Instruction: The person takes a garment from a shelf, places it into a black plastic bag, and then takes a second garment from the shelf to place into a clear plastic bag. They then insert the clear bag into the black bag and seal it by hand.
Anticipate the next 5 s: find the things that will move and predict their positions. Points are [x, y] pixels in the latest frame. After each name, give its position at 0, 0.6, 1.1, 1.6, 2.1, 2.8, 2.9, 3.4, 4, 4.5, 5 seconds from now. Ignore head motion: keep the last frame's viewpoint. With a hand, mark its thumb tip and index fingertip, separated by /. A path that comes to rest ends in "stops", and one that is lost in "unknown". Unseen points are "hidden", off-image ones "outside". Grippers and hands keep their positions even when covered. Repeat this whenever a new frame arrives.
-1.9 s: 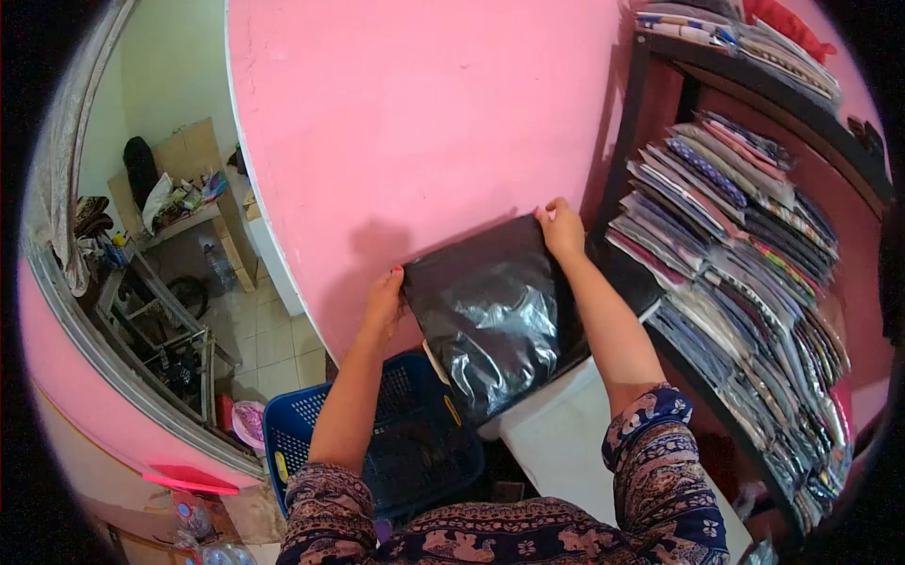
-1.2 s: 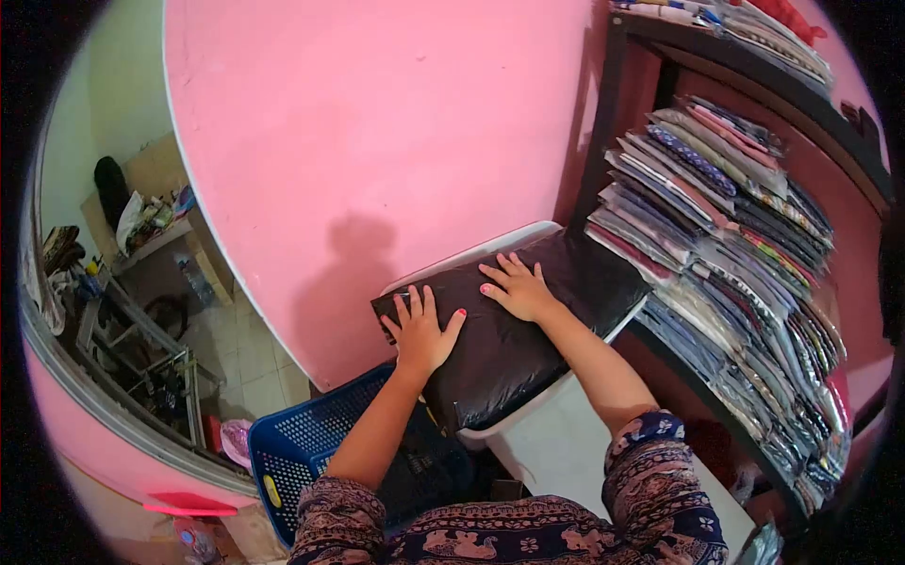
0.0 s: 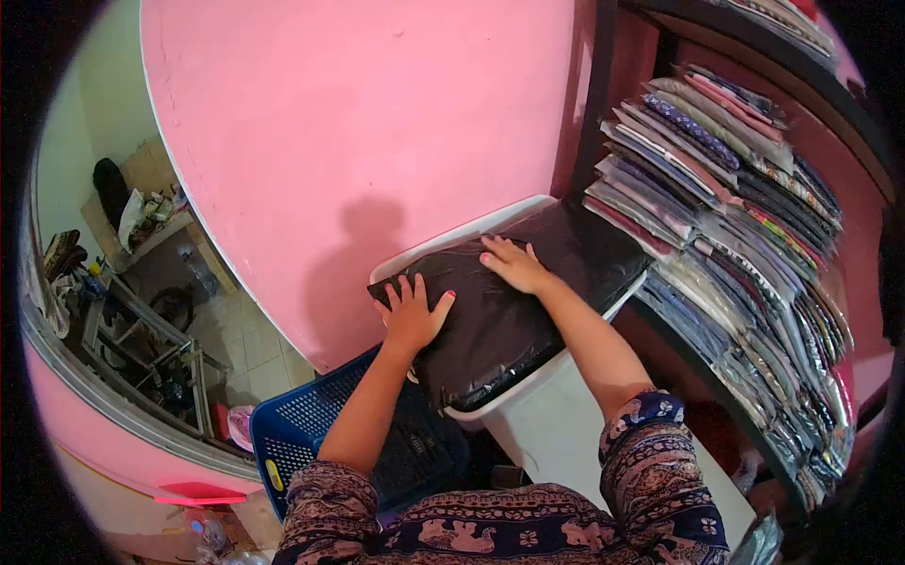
peach garment in clear wrap: hidden hidden hidden [835, 296] [835, 296] [835, 296] [837, 296] [844, 383] [670, 517] [670, 524] [668, 526]
left hand: [451, 296]/[412, 278] [524, 303]/[488, 260] [516, 290]/[486, 263] [476, 350]/[455, 303] [524, 379]/[501, 332] [656, 504]/[645, 475] [647, 506]/[634, 479] [682, 469]/[674, 462] [644, 525]/[640, 507] [663, 541]/[675, 512] [638, 547]/[644, 521]
right hand: [481, 261]/[485, 241] [552, 244]/[563, 224] [518, 264]/[525, 232] [512, 343]/[520, 302] [635, 450]/[646, 429] [842, 359]/[851, 344] [845, 347]/[850, 334] [837, 460]/[839, 449] outside [654, 564]/[686, 530] unknown

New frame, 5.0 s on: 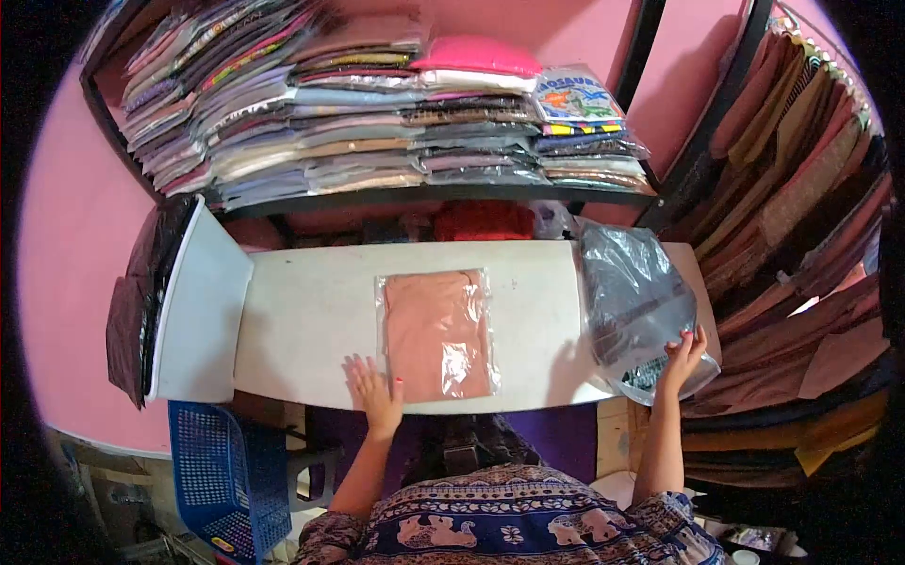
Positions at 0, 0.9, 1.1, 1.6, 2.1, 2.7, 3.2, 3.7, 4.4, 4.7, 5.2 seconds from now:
peach garment in clear wrap: [436, 335] [436, 335] [436, 335] [436, 335] [436, 335] [436, 335] [436, 335] [436, 335] [440, 339] [438, 334] [463, 317]
black plastic mailer bag: hidden hidden hidden [655, 372] [706, 360] [547, 337] [310, 299] [348, 319] [305, 334] stops
left hand: [399, 381]/[367, 358] [548, 376]/[532, 353] [642, 374]/[643, 354] [674, 378]/[670, 351] [720, 392]/[712, 340] [523, 337]/[511, 332] [245, 323]/[232, 320] [348, 382]/[339, 361] [323, 364]/[300, 346] [399, 351]/[377, 347] [475, 324]/[478, 337]
right hand: [689, 334]/[699, 325] [644, 362]/[647, 339] [647, 347]/[645, 337] [674, 369]/[674, 364] [735, 322]/[736, 318] [599, 273]/[598, 254] [348, 231]/[342, 222] [409, 325]/[399, 318] [463, 345]/[490, 324] [461, 331]/[477, 324] [479, 352]/[483, 305]

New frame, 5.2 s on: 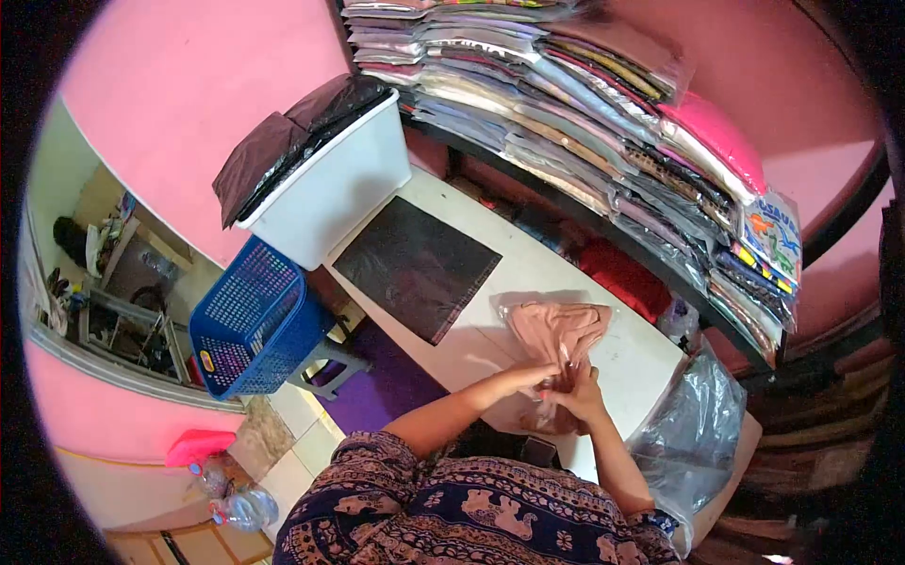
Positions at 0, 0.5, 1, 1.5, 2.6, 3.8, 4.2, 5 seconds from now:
peach garment in clear wrap: [557, 353] [556, 354] [547, 347] [512, 305] [467, 316] [482, 288] [474, 307] [440, 299]
black plastic mailer bag: [417, 267] [416, 266] [416, 265] [415, 266] [402, 263] [495, 222] [481, 234] [432, 238]
left hand: [563, 369]/[556, 379] [464, 307]/[459, 303] [446, 301]/[438, 287] [435, 287]/[434, 284] [438, 251]/[437, 250] [435, 251]/[437, 258] [428, 281]/[422, 288] [391, 301]/[389, 304]
right hand: [546, 393]/[580, 358] [542, 390]/[583, 360] [525, 378]/[568, 349] [510, 338]/[531, 297] [479, 328]/[477, 312] [483, 296]/[503, 276] [467, 282]/[488, 277] [427, 294]/[452, 268]

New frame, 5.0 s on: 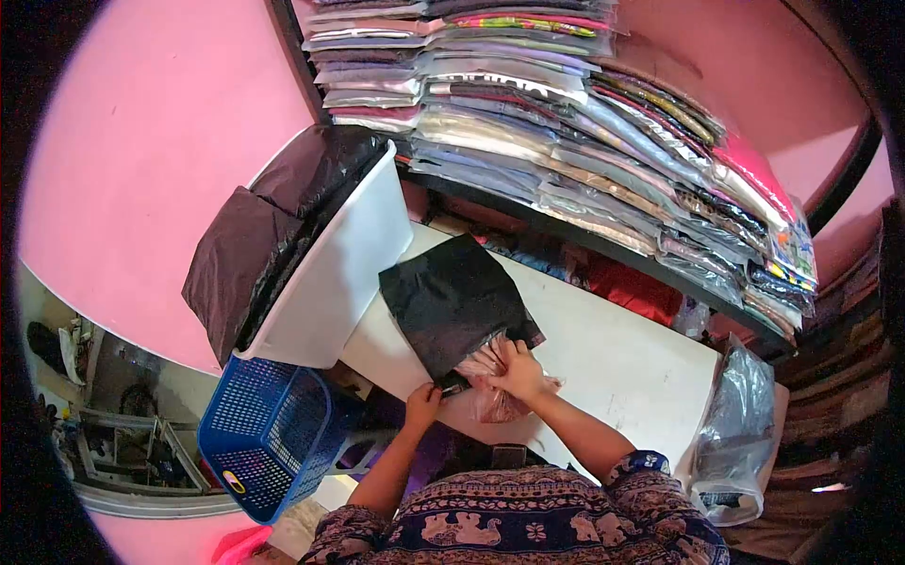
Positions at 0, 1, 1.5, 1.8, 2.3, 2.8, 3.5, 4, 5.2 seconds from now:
peach garment in clear wrap: [495, 376] [495, 382] [512, 314] hidden hidden hidden hidden hidden hidden
black plastic mailer bag: [457, 304] [457, 298] [503, 326] [520, 272] [511, 359] [511, 353] [512, 350] [509, 358] [510, 350]
left hand: [439, 390]/[437, 393] [441, 372]/[449, 378] [414, 317]/[427, 325] [425, 229]/[439, 241] [456, 429]/[450, 428] [510, 367]/[497, 334] [508, 373]/[492, 338] [486, 367]/[465, 337] [505, 355]/[498, 328]
right hand: [488, 379]/[505, 344] [525, 332]/[522, 336] [595, 300]/[588, 306] [615, 218]/[609, 220] [561, 423]/[563, 411] [517, 370]/[527, 339] [517, 372]/[529, 343] [535, 368]/[555, 342] [508, 367]/[517, 340]

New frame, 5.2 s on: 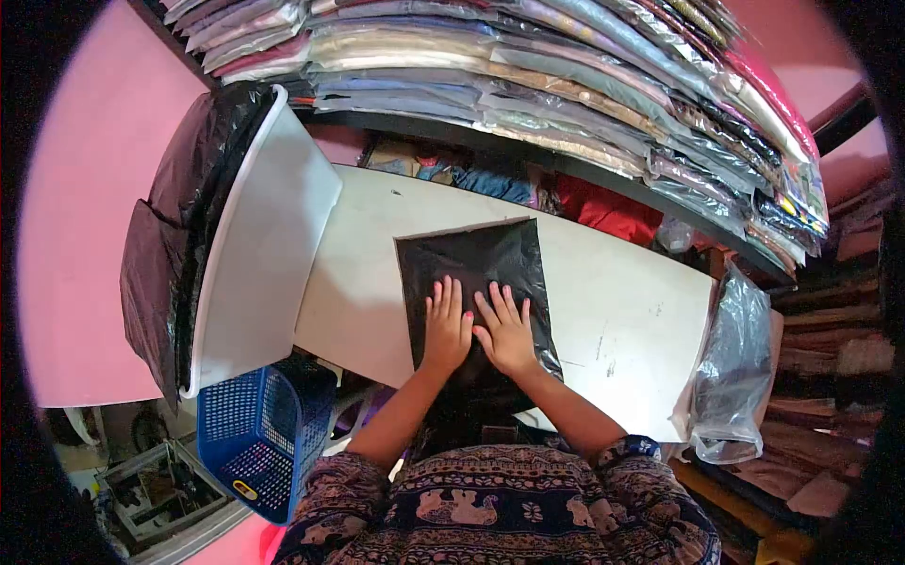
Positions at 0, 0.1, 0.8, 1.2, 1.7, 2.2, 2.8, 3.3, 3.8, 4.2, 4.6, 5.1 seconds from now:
black plastic mailer bag: [475, 304] [475, 306] [480, 320] [478, 321] [476, 311] [477, 307] [478, 309] [477, 307] [471, 307] [283, 359] [143, 295] [191, 265]
left hand: [468, 314]/[455, 283] [447, 323]/[433, 293] [408, 407]/[404, 373] [429, 419]/[433, 410] [426, 401]/[425, 394] [421, 379]/[414, 381] [452, 402]/[455, 381] [445, 392]/[449, 375] [399, 382]/[404, 366] [144, 451]/[138, 433] [64, 364]/[60, 350] [111, 304]/[112, 299]
right hand: [475, 329]/[480, 295] [505, 330]/[513, 297] [576, 377]/[574, 349] [564, 398]/[553, 391] [553, 383]/[554, 375] [554, 357]/[560, 363] [552, 362]/[563, 352] [543, 370]/[536, 354] [570, 338]/[559, 331] [248, 245]/[223, 221] [62, 205]/[63, 191] [116, 200]/[114, 187]

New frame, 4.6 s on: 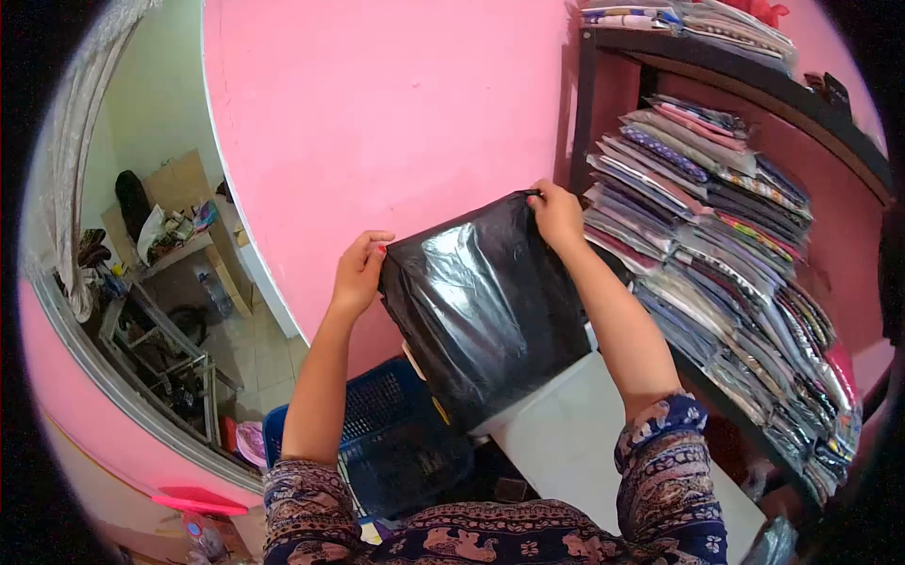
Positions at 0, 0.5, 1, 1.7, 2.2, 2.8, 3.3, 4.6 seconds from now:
black plastic mailer bag: [484, 308] [469, 317] [472, 327] [468, 333] [468, 332] [484, 300] [524, 314] [535, 313]
left hand: [382, 247]/[392, 238] [386, 265]/[388, 263] [464, 264]/[453, 249] unknown
right hand: [531, 197]/[534, 190] [478, 223]/[480, 213] [476, 262]/[478, 251] [474, 270]/[476, 257] [476, 273]/[479, 260] [522, 322]/[529, 293] [781, 352]/[788, 341] [815, 203]/[815, 202]

